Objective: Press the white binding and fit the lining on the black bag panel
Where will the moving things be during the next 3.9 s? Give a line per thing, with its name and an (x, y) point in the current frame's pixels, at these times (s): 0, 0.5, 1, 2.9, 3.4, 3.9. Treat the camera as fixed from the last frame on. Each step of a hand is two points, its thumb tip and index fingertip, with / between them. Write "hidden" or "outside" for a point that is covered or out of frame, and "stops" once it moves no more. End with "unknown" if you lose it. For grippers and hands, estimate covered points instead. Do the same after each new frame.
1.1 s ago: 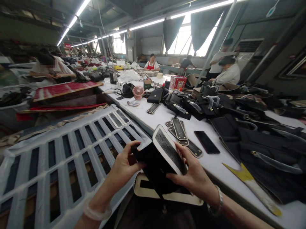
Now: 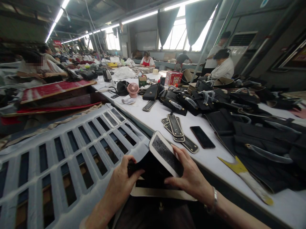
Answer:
oblong dark panel with white border: (166, 155) (162, 164) (165, 168) hidden (154, 184) (146, 183)
black bag body with white binding: (154, 178) (155, 184) (157, 186) (149, 195) (147, 198) (142, 200)
left hand: (141, 169)/(135, 163) (142, 181)/(141, 179) (139, 185)/(141, 177) (128, 179)/(139, 176) stops
right hand: (165, 179)/(171, 146) (172, 183)/(168, 152) (177, 186)/(168, 158) unknown

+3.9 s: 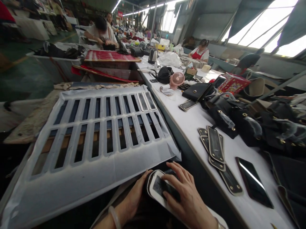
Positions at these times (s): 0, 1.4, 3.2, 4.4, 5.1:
oblong dark panel with white border: (167, 192) (188, 209) (191, 212) (181, 202) (184, 207)
black bag body with white binding: (155, 205) (177, 225) (168, 223) (174, 186) (175, 187)
left hand: (148, 172)/(156, 173) (164, 192)/(161, 173) (166, 201)/(162, 174) (150, 167)/(160, 172) (148, 169)/(157, 172)
right hand: (169, 193)/(161, 181) outside outside/(170, 217) (162, 197)/(159, 184) (160, 196)/(157, 182)

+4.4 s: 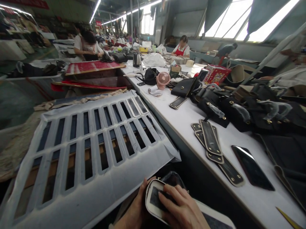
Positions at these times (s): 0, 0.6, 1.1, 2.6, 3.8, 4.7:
oblong dark panel with white border: (184, 211) (189, 216) (188, 213) (195, 214) (196, 213) (192, 217)
black bag body with white binding: (175, 194) (177, 195) (178, 190) (198, 196) (200, 198) (187, 192)
left hand: (147, 178)/(159, 181) (145, 180)/(157, 181) (146, 183)/(156, 182) outside outside outside

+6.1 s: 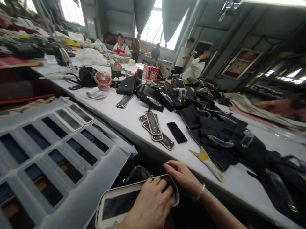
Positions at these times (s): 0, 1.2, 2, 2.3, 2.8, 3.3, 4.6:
oblong dark panel with white border: (136, 200) (155, 194) (155, 191) (155, 191) (155, 189) (151, 190) (142, 198)
black bag body with white binding: (136, 182) (164, 208) (165, 207) (167, 207) (171, 205) (168, 206) (138, 223)
left hand: (174, 202)/(173, 195) (170, 176)/(174, 183) (167, 175)/(174, 180) (166, 176)/(175, 182) (167, 174)/(175, 183) (166, 173)/(174, 180) (93, 200)/(106, 191)
right hand: (164, 164)/(164, 171) (171, 187)/(166, 193) (173, 187)/(167, 181) (177, 184)/(167, 182) (175, 175)/(163, 181) (171, 174)/(162, 183) (168, 183)/(167, 171)

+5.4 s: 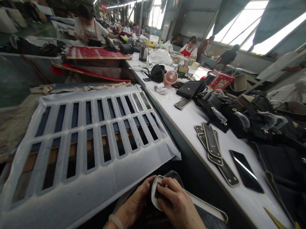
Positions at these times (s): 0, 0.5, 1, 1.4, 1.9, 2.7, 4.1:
oblong dark panel with white border: (186, 207) (187, 206) (189, 205) (190, 206) (191, 207) (194, 207) (205, 216)
black bag body with white binding: (179, 207) (180, 204) (182, 196) (182, 189) (184, 187) (189, 188) (197, 225)
right hand: (161, 199)/(153, 195) (161, 198)/(154, 196) (164, 197)/(159, 192) (163, 199)/(160, 191) (162, 201)/(158, 193) (169, 198)/(159, 193) (181, 210)/(168, 204)

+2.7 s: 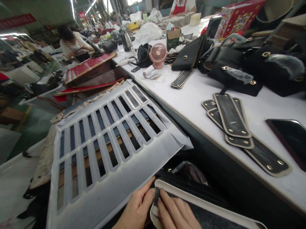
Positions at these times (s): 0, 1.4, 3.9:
oblong dark panel with white border: (203, 216) outside (210, 218)
black bag body with white binding: (196, 190) outside (194, 187)
right hand: (167, 207)/(156, 199) outside/(155, 223) unknown

